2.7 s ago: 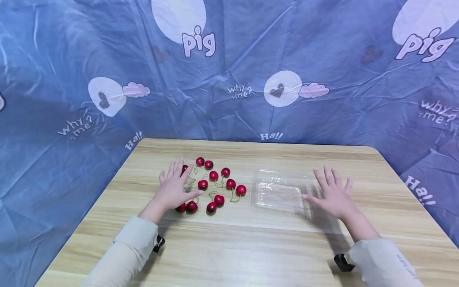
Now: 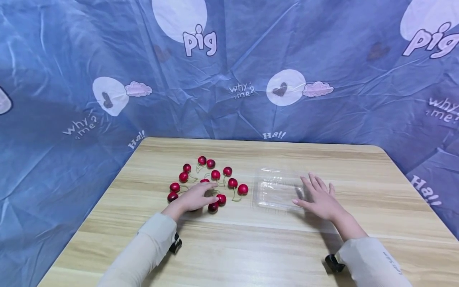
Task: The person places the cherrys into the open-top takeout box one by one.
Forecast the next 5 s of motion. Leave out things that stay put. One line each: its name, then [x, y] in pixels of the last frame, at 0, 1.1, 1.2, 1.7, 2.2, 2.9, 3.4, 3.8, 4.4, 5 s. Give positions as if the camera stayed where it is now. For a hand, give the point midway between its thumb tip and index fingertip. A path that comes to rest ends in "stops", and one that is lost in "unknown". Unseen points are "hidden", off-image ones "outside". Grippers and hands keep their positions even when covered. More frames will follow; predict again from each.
pair of red cherries: [217, 203] [217, 203] [217, 203] [217, 206] [218, 207] [222, 205] [229, 199] [234, 197] [245, 196] [255, 194]
left hand: [221, 192] [220, 192] [220, 191] [217, 193] [217, 194] [219, 191] [224, 185] [229, 185] [238, 184] [249, 183]

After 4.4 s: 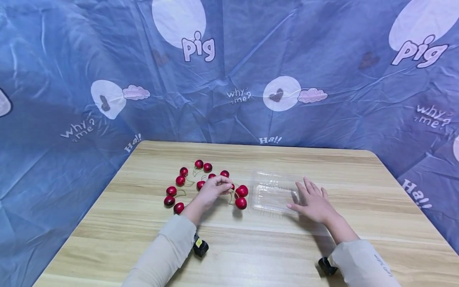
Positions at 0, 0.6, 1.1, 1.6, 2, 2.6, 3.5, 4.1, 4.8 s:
pair of red cherries: [242, 197] [252, 196] [260, 193] [267, 190] [271, 190] [278, 193] [283, 198] [288, 200] [292, 201]
left hand: [235, 186] [245, 184] [253, 182] [261, 178] [266, 179] [275, 180] [281, 188] [284, 193] [288, 195]

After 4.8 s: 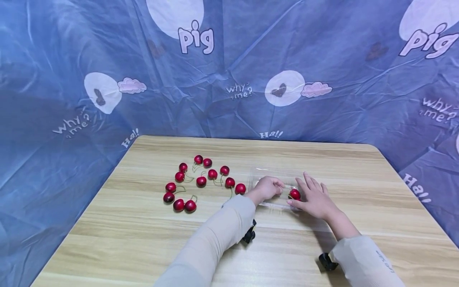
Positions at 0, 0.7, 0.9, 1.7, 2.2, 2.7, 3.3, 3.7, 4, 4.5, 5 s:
left hand: [289, 191] [287, 188] [287, 186] [273, 177] [255, 174] [242, 177] [233, 184] [230, 188] [228, 189] [227, 188] [224, 184]

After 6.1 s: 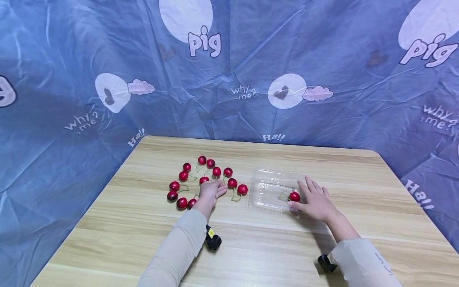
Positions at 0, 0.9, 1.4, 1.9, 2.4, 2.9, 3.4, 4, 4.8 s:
pair of red cherries: [222, 172] [226, 166] [237, 163] [246, 164] [255, 168] [267, 171] [275, 174] [280, 176] [284, 181]
left hand: [225, 182] [227, 175] [237, 173] [244, 173] [251, 177] [263, 179] [271, 181] [277, 182] [284, 186]

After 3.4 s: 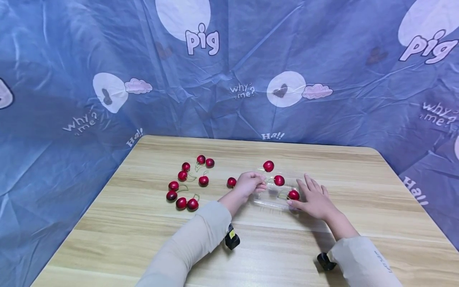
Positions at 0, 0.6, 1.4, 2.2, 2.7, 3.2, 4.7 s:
pair of red cherries: [274, 173] [279, 174] [284, 179] [286, 184] [282, 186] stops
left hand: [270, 180] [276, 181] [283, 185] [282, 189] [280, 194] [282, 195] [266, 187]

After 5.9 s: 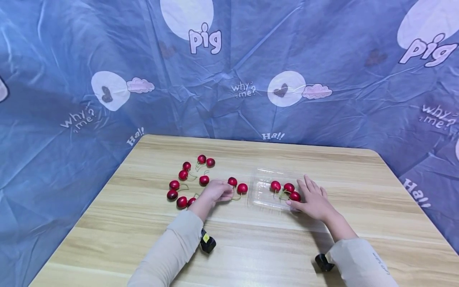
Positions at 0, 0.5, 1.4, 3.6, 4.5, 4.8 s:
pair of red cherries: [237, 186] [237, 186] [238, 186] [265, 177] [276, 184] [278, 189]
left hand: [237, 189] [236, 193] [236, 199] [259, 181] [272, 185] [276, 188]

